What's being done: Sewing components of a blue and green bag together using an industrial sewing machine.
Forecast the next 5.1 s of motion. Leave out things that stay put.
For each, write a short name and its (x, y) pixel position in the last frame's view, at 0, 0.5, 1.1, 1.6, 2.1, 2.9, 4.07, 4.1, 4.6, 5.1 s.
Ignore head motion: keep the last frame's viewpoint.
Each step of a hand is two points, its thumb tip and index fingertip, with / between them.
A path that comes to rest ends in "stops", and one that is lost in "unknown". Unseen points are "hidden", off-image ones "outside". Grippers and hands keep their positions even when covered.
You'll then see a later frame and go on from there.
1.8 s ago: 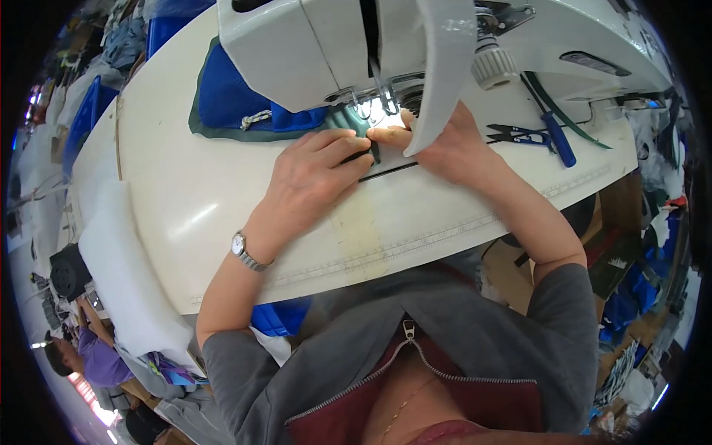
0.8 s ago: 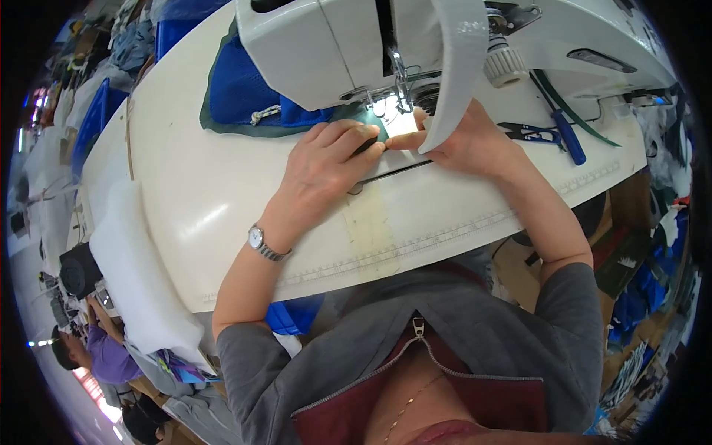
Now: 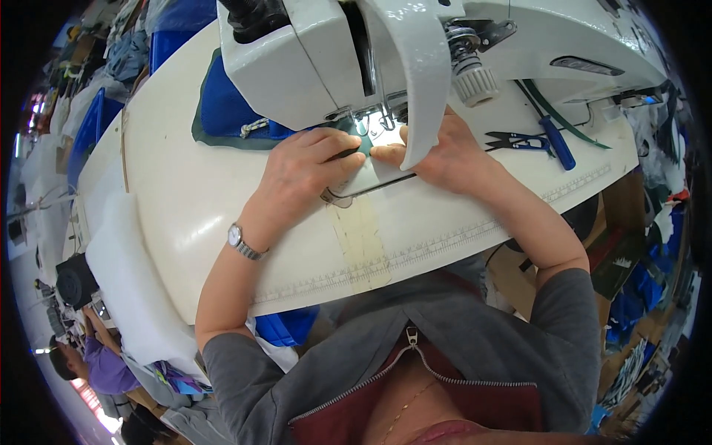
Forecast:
blue and green bag panel with mesh pockets: (230, 100) (228, 79) (260, 67) (205, 190) (204, 214) (191, 240) (120, 303) (118, 300) (116, 284) (169, 259)
left hand: (344, 170)/(359, 161) (334, 146)/(349, 134) (264, 43)/(275, 27) (224, 215)/(215, 194) (263, 190)/(259, 154) (318, 443)/outside (88, 310)/(88, 287) (87, 310)/(87, 287) (88, 306)/(90, 284) (202, 278)/(207, 257)
right hand: (402, 151)/(379, 155) (391, 138)/(380, 135) (403, 136)/(387, 130) (411, 132)/(388, 125) (368, 303)/(339, 261) (374, 286)/(360, 259) (191, 174)/(166, 148) (183, 173)/(163, 144) (143, 121)/(157, 124) (280, 125)/(256, 91)

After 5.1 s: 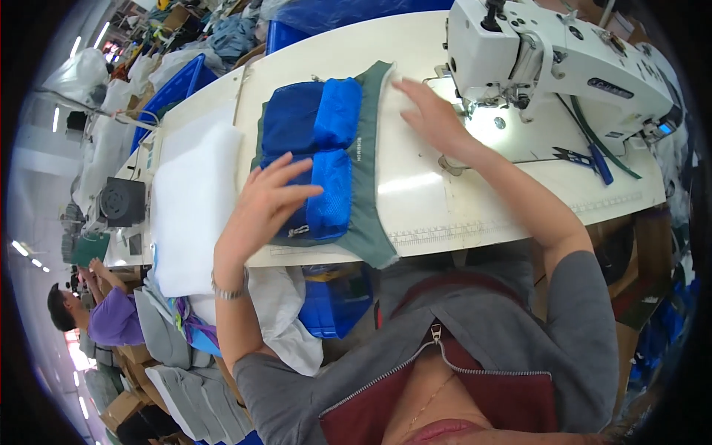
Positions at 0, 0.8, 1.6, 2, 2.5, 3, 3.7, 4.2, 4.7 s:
blue and green bag panel with mesh pockets: (315, 156) (353, 163) (376, 203) (381, 219) (391, 205) (381, 207) (382, 207) (383, 215) (380, 224)
left hand: (301, 212)/(320, 190) (358, 116)/(339, 118) (388, 99)/(375, 97) (418, 138)/(416, 132) (413, 151)/(416, 138) (407, 143)/(410, 138) (417, 149)/(414, 145) (421, 147)/(415, 143) (423, 148)/(419, 146)
right hand: (406, 114)/(394, 83) (489, 196)/(483, 177) (467, 219)/(461, 204) (456, 212)/(447, 198) (444, 202)/(430, 186) (454, 175)/(439, 162) (444, 199)/(433, 183) (441, 203)/(434, 189) (441, 203)/(435, 189)

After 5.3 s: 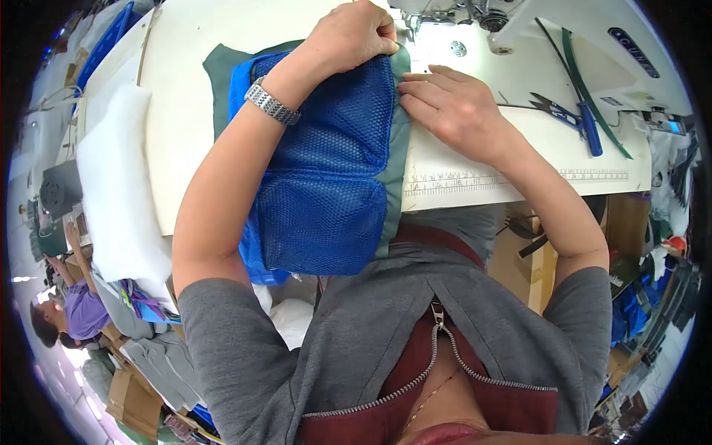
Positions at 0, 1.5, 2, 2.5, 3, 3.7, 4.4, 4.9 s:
blue and green bag panel with mesh pockets: (317, 175) (335, 167) (334, 162) (342, 152) (333, 151) (324, 141) (324, 141) (325, 136)
left hand: (391, 43)/(381, 40) (395, 42)/(384, 25) (396, 30)/(390, 13) (399, 78)/(396, 49) (395, 201)/(415, 163) (380, 243)/(401, 232) (433, 224)/(425, 221) (430, 213)/(421, 214)
right hand: (417, 106)/(413, 99) (426, 95)/(422, 94) (429, 97)/(424, 86) (450, 64)/(439, 53) (450, 211)/(446, 197) (409, 214)/(390, 196) (425, 159)/(402, 157) (430, 153)/(409, 156)

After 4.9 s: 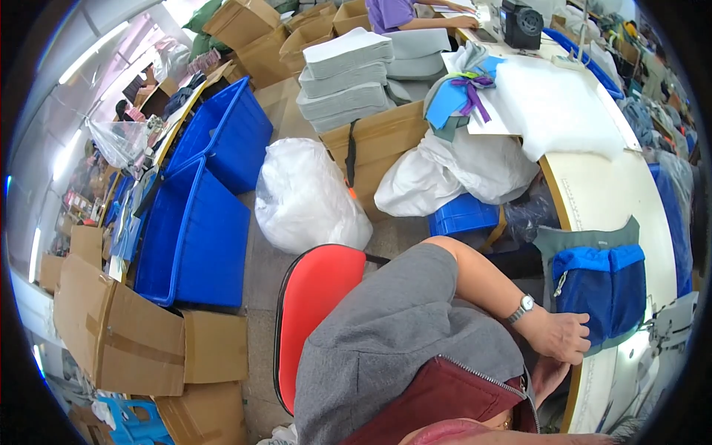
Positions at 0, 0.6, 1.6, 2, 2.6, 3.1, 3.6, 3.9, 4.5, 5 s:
left hand: (562, 361)/(565, 355) (574, 360)/(576, 355) (540, 333)/(547, 342) (535, 337)/(541, 344) (541, 341)/(560, 341) (593, 337)/(594, 328) (594, 333)/(596, 332) (593, 334)/(595, 334) stops
right hand: (569, 357)/(568, 344) (562, 362)/(568, 348) (557, 347)/(569, 335) (559, 351)/(570, 337) (559, 353)/(561, 341) (555, 367)/(562, 363) (583, 356)/(591, 348) (581, 356)/(591, 345) (568, 363)/(583, 353) (564, 360)/(581, 351)

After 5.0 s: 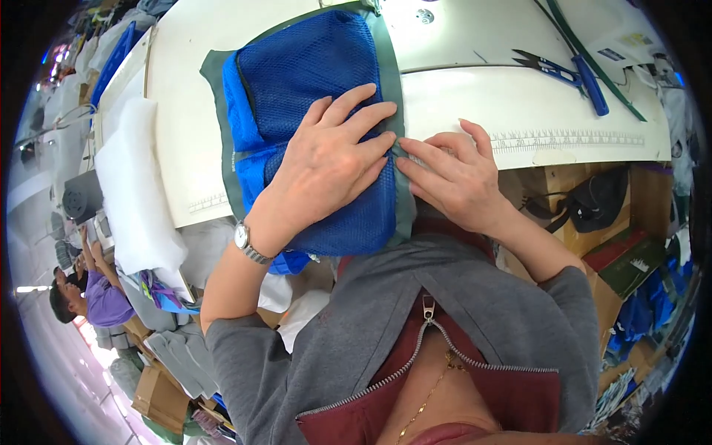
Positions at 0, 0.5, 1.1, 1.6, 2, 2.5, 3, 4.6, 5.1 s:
blue and green bag panel with mesh pockets: (309, 138) (310, 139) (320, 129) (312, 134) (312, 133) (311, 138) (310, 131) (305, 70) (295, 54)
left hand: (377, 157)/(387, 134) (369, 180)/(385, 145) (380, 137)/(373, 116) (371, 153)/(380, 127) (378, 177)/(388, 135) unknown
right hand: (418, 184)/(405, 162) (417, 185)/(407, 170) (414, 186)/(409, 178) (414, 190)/(406, 180) (421, 187)/(411, 174) (422, 184)/(411, 174) (424, 172)/(414, 161) (411, 72)/(410, 75) (408, 65)/(399, 63)

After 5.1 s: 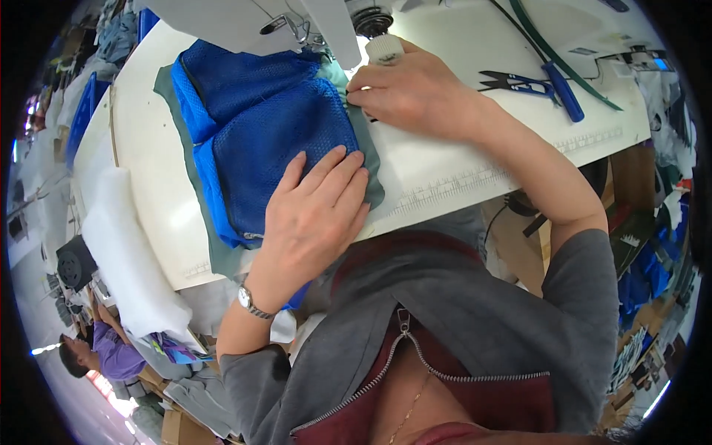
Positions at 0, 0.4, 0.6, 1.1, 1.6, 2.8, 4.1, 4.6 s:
left hand: (356, 204)/(370, 174) (344, 205)/(362, 175) (344, 196)/(356, 181) (339, 189)/(342, 184) (361, 198)/(363, 191) (373, 212)/(381, 201) (365, 206)/(374, 182) (356, 210)/(363, 191)
right hand: (373, 104)/(363, 103) (409, 215)/(393, 199) (390, 261)/(372, 251) (334, 250)/(310, 225) (331, 248)/(315, 224) (418, 189)/(405, 176) (408, 192)/(396, 180) (402, 210)/(395, 199)

